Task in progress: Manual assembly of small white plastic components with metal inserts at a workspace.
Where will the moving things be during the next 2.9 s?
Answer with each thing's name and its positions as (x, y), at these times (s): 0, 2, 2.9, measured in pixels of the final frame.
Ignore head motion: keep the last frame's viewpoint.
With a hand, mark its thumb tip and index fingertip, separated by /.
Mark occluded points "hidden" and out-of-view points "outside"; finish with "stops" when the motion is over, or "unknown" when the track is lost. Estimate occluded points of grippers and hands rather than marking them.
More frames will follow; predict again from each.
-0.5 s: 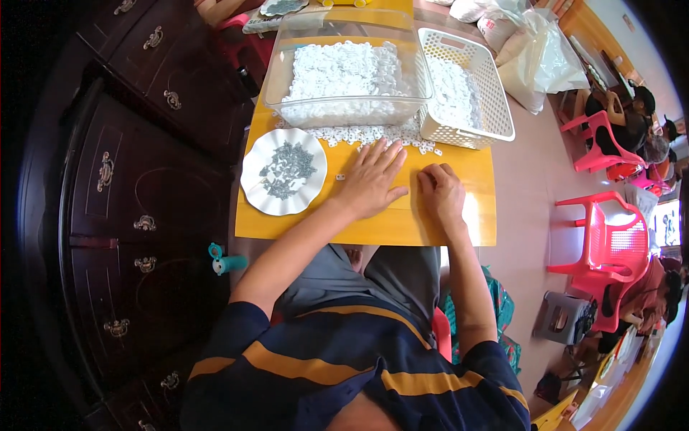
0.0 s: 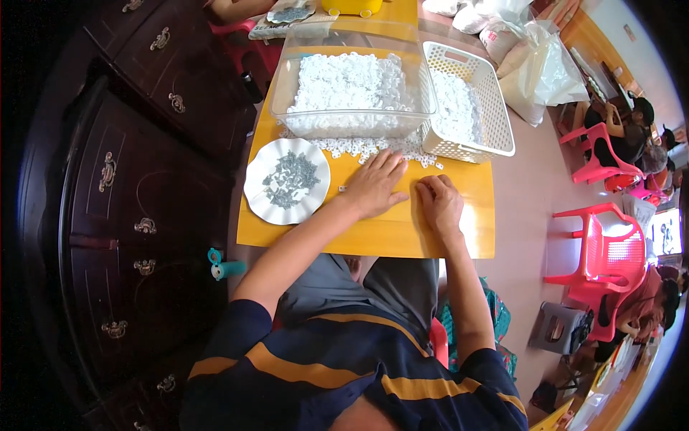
right hand: (421, 185)/(424, 183) (422, 185)/(431, 185) (315, 189)/(312, 185)

